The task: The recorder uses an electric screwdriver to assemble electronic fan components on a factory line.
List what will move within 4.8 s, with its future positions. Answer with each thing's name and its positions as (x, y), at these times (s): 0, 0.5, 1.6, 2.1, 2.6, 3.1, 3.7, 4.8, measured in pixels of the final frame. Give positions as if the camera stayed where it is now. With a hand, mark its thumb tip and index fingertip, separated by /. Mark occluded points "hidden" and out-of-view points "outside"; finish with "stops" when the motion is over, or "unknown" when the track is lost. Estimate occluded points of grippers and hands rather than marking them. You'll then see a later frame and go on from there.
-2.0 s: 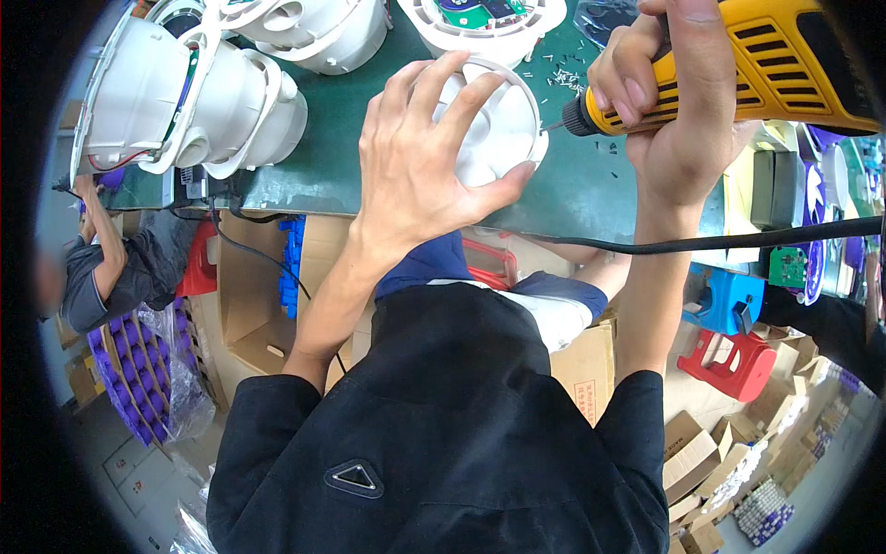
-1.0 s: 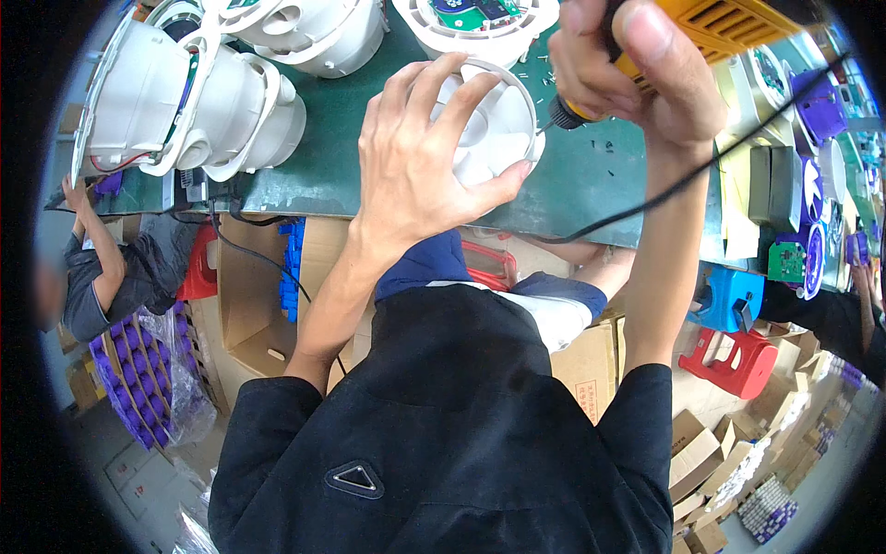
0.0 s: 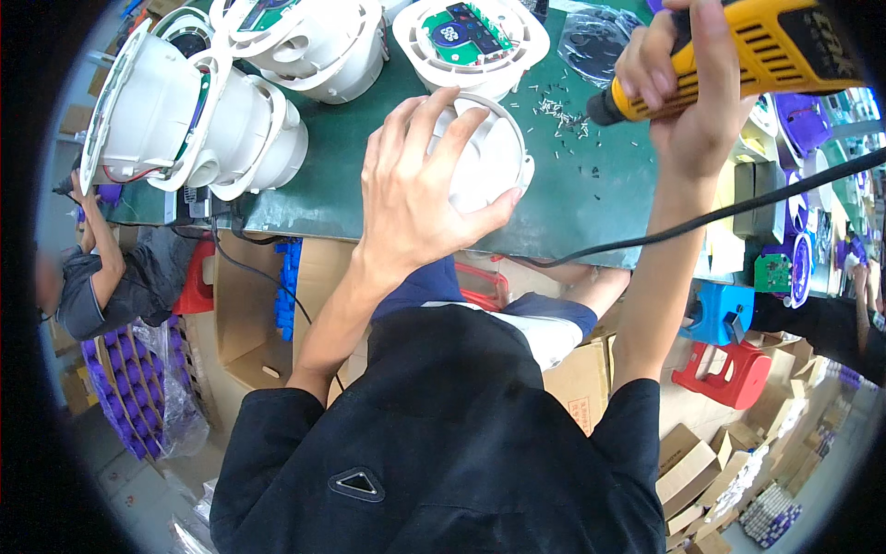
yellow electric screwdriver: (748, 53) (715, 69) (718, 75) (772, 145) (783, 122) (757, 171) (710, 129) hidden
white fan housing with circuit board: (468, 158) (467, 156) (467, 155) (460, 151) (460, 151) (459, 158) (451, 165) (456, 159)
left hand: (500, 190)/(482, 115) (501, 189)/(486, 115) (500, 189)/(486, 115) (535, 169)/(533, 144) (574, 138)/(573, 117) (446, 216)/(523, 141) (466, 198)/(503, 135) (468, 203)/(509, 140)
right hand: outside (561, 24)/(586, 33) (606, 6)/(614, 23) (708, 112)/(712, 72) (749, 76)/(735, 59) (734, 146)/(712, 113) (652, 89)/(624, 55) unknown

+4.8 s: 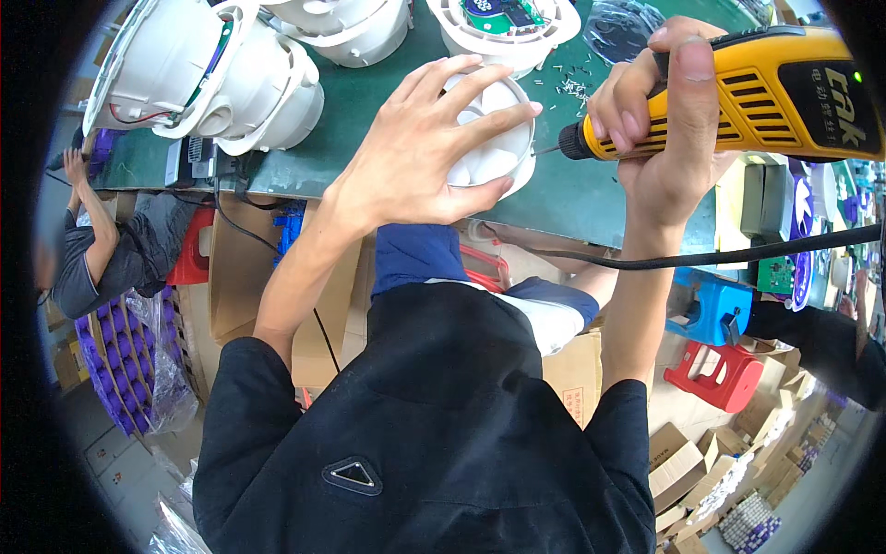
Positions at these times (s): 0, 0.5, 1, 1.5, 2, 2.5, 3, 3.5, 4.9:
yellow electric screwdriver: hidden (735, 100) (709, 62) (734, 65) (752, 89) (724, 116) (724, 113) (735, 118) (539, 48)
white fan housing with circuit board: (473, 133) (474, 132) (472, 132) (473, 132) (469, 127) (448, 148) (451, 146) (449, 147) (443, 172)
left hand: (488, 174)/(535, 113) (487, 174)/(531, 114) (493, 174)/(531, 116) (491, 173)/(531, 114) (505, 173)/(523, 93) (451, 202)/(498, 117) (454, 197)/(496, 115) (440, 196)/(491, 115) (431, 200)/(450, 120)

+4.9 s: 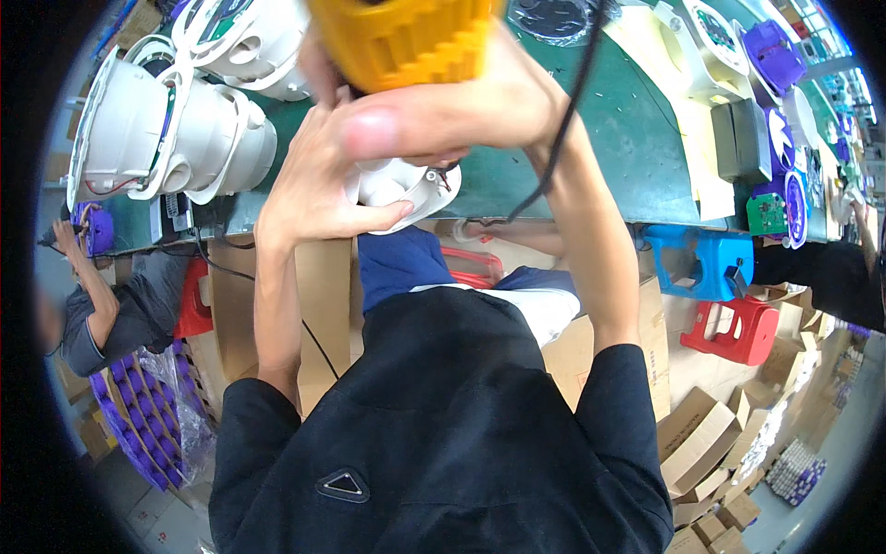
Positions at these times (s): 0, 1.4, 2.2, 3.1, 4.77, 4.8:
yellow electric screwdriver: (404, 42) (653, 49) (624, 30) outside (726, 102) (722, 97)
white fan housing with circuit board: (404, 180) (404, 148) (413, 147) (420, 139) stops
left hand: (388, 208)/(392, 129) (407, 194)/(421, 91) (435, 170)/(432, 93) (458, 142)/(425, 78) (361, 217)/(385, 233) (381, 216)/(408, 239)
right hand: (315, 185)/(302, 114) (585, 97)/(540, 49) outside/(523, 0) outside (665, 68)/(667, 52) (664, 65)/(664, 48)

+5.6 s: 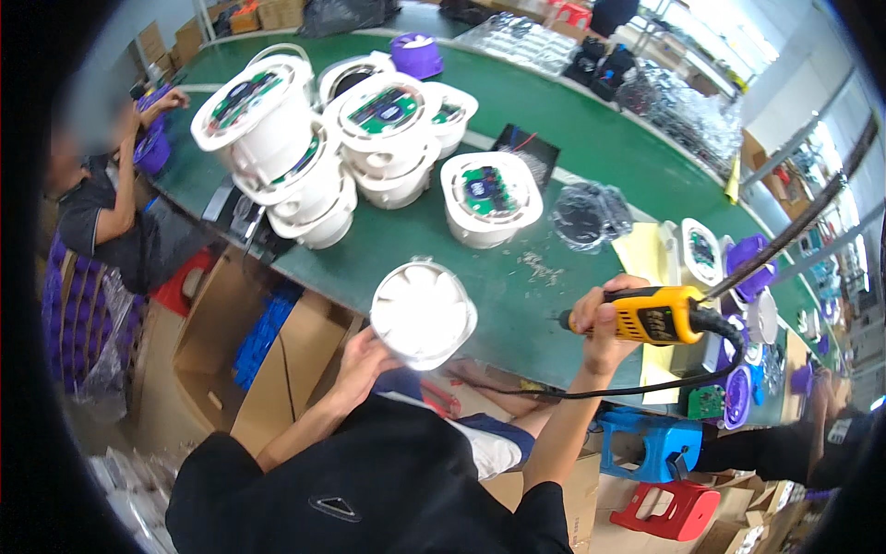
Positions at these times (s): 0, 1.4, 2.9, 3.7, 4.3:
yellow electric screwdriver: (644, 316) (718, 384) (708, 176) (633, 156) (564, 154)
white fan housing with circuit board: (422, 314) (604, 141) (625, 151) stops
white fan housing with circuit board: (490, 198) (490, 198) (490, 207) (402, 242) (447, 254)
left hand: (391, 340)/(398, 322) (598, 153)/(593, 143) (490, 264)/(502, 168) (343, 287)/(368, 252) (392, 262)/(421, 242)
right hand: (601, 305)/(615, 282) (678, 365)/(698, 351) (719, 159)/(690, 143) (718, 123)/(646, 96) (581, 97)/(547, 104)

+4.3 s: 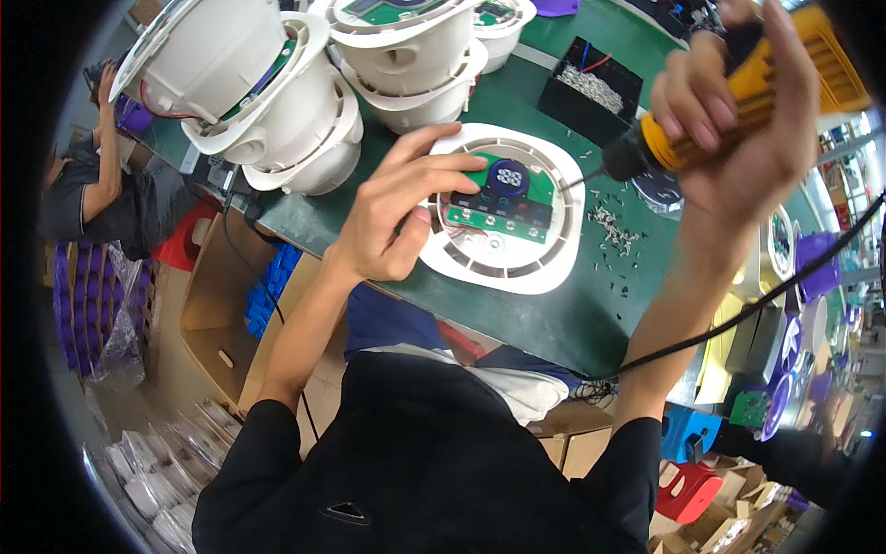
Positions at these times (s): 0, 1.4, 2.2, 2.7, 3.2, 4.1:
yellow electric screwdriver: (741, 97) (677, 70) (678, 68) (733, 97) (776, 128) (703, 90)
left hand: (419, 215)/(463, 188) (473, 242)/(515, 222) (530, 172)/(523, 154) (577, 162)/(556, 145) (513, 210)/(528, 169) (478, 266)/(515, 188)
right hand: (786, 25)/(721, 10) outside outside unknown

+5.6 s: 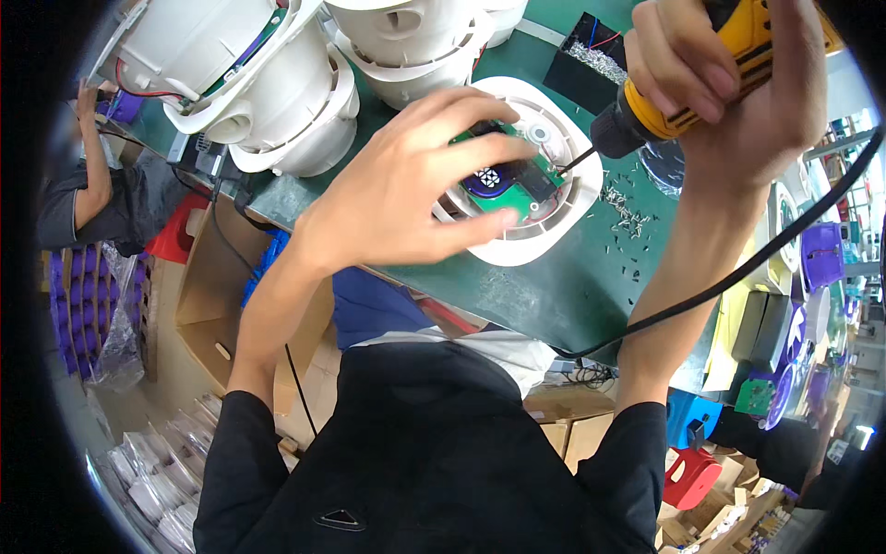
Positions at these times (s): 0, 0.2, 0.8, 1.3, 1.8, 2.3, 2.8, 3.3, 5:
yellow electric screwdriver: (713, 62) (731, 65) (830, 147) (830, 147) (827, 140) (761, 92) (715, 93) (695, 110) (727, 100)
white fan housing with circuit board: (512, 170) (512, 174) (512, 174) (491, 167) (468, 189) (465, 175) (471, 185) (513, 159) (516, 154)
left hand: (493, 220)/(521, 154) (536, 178)/(540, 152) (566, 163)/(566, 144) (459, 245)/(509, 197) (384, 134)/(410, 146) (402, 222)/(393, 160) (469, 213)/(488, 107) (505, 192)/(549, 104) (526, 188)/(540, 85)

